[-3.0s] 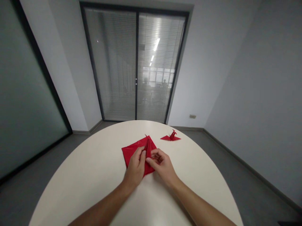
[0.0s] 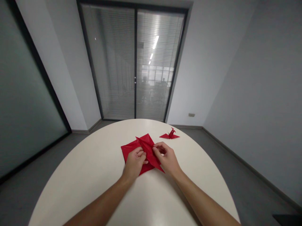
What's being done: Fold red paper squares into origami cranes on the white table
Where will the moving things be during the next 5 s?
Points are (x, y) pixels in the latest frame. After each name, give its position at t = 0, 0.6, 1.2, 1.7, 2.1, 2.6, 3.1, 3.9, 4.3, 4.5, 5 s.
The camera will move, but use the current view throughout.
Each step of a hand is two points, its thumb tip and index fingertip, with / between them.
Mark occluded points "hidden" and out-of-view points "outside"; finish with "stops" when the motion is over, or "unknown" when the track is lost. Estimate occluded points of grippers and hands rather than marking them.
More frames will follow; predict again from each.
left hand: (150, 152)/(149, 151) (146, 149)/(138, 140) (144, 146)/(142, 145) (150, 151)/(144, 144) (151, 153)/(147, 145) (147, 151)/(144, 147) (143, 148)/(143, 143) (148, 150)/(143, 144) (142, 150)/(141, 145) (143, 149)/(142, 148) (138, 147)/(139, 146)
right hand: (153, 148)/(153, 148) (161, 146)/(157, 144) (159, 148)/(156, 154) (152, 159)/(151, 147) (154, 147)/(151, 148) (154, 148)/(153, 147) (152, 151)/(152, 146) (151, 152)/(154, 147) (156, 145)/(156, 147) (157, 145)/(157, 147) (161, 143)/(162, 145)

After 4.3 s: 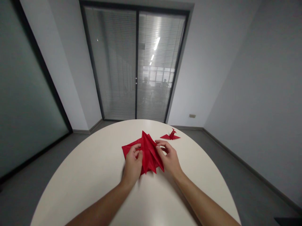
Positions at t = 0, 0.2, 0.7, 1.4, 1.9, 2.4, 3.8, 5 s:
red origami crane paper: (149, 153) (150, 155) (150, 155) (146, 154) (146, 152) (145, 153) (143, 152) (139, 153)
left hand: (144, 150)/(142, 146) (144, 149)/(144, 148) (140, 147)/(141, 146) (136, 144)/(136, 144) (139, 146)/(137, 145) (139, 145)/(138, 143) (130, 144)/(131, 144) (139, 158)/(139, 151)
right hand: (157, 146)/(157, 147) (158, 145)/(158, 147) (162, 143)/(163, 146) (147, 166)/(149, 143) (154, 150)/(151, 147) (154, 153)/(152, 152) (158, 146)/(160, 139) (169, 134)/(169, 131)

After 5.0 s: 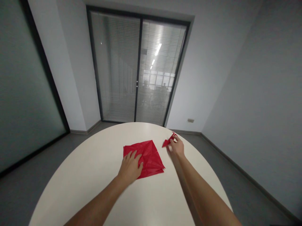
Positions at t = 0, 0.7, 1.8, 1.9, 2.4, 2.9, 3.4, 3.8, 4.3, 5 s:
red origami crane paper: (169, 141) (153, 155) (155, 158) (154, 156) (150, 151) (153, 157) (154, 157) (153, 155) (153, 157) (154, 159)
left hand: (142, 161)/(141, 155) (152, 155)/(151, 154) (152, 154)/(153, 156) (150, 153)/(151, 155) (147, 149)/(145, 152) (152, 154)/(148, 156) (153, 155)/(150, 159) (151, 155)/(147, 161) (153, 156)/(152, 156) (152, 156)/(150, 156)
right hand: (170, 138)/(170, 135) (154, 158)/(156, 142) (154, 160)/(157, 144) (152, 163)/(154, 145) (151, 160)/(152, 161) (156, 154)/(156, 151) (153, 156)/(154, 152) (156, 151)/(155, 154) (156, 156)/(153, 151) (157, 154)/(155, 154)

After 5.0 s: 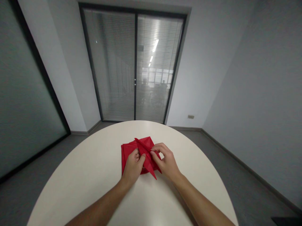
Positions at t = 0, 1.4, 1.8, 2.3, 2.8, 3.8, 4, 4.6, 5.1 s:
red origami crane paper: (147, 157) (146, 150) (147, 151) (151, 153) (154, 146) (157, 148) (157, 148) (159, 153) (158, 154)
left hand: (147, 154)/(146, 154) (147, 151)/(143, 153) (146, 150)/(142, 153) (146, 151)/(145, 150) (145, 155)/(144, 156) (146, 152)/(146, 148) (147, 152)/(146, 144) (152, 157)/(152, 156) (148, 156)/(151, 155)
right hand: (153, 152)/(151, 152) (147, 157)/(145, 153) (151, 154)/(151, 154) (154, 148)/(154, 152) (157, 144)/(155, 142) (160, 144)/(158, 141) (158, 146)/(156, 142) (162, 142)/(157, 144) (165, 139)/(156, 145)

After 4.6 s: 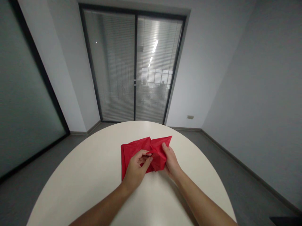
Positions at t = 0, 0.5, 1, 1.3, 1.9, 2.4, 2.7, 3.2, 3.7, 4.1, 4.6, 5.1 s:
red origami crane paper: (159, 153) (158, 153) (152, 154) (148, 148) (149, 151) (147, 149) (147, 150) (148, 147) (148, 149) (146, 149) (147, 151) (148, 151)
left hand: (152, 157)/(151, 156) (148, 156)/(151, 155) (143, 152)/(144, 150) (144, 151)/(146, 148) (146, 151)/(147, 147) (145, 155)/(141, 143) (142, 158)/(140, 143) (144, 156)/(146, 150) (141, 153)/(143, 150) (143, 153)/(140, 147) (137, 149)/(138, 147) (130, 148)/(132, 146)
right hand: (162, 142)/(156, 144) (164, 139)/(156, 145) (165, 142)/(169, 140) (152, 152)/(154, 148) (152, 156)/(151, 146) (156, 155)/(150, 150) (146, 160)/(150, 152) (152, 156)/(156, 151) (155, 155)/(155, 150) (152, 158)/(151, 158) (158, 155)/(157, 153) (167, 148)/(163, 147)

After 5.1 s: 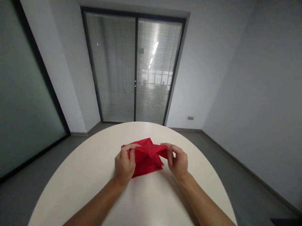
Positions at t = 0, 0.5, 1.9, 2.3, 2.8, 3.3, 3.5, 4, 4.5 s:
red origami crane paper: (149, 151) (149, 148) (142, 157) (128, 151) (99, 143) stops
creased red paper square: hidden hidden (142, 161) (128, 154) (99, 145) stops
left hand: (132, 148)/(134, 146) (132, 146)/(131, 144) (146, 166)/(147, 155) (138, 165)/(144, 161) (113, 149)/(108, 151) (138, 157)/(140, 148) (140, 157)/(140, 148) stops
right hand: (168, 149)/(164, 147) (164, 146)/(166, 140) (156, 158)/(154, 154) (157, 159)/(153, 158) (155, 160)/(155, 152) (150, 153)/(152, 147) (148, 157)/(150, 146) unknown

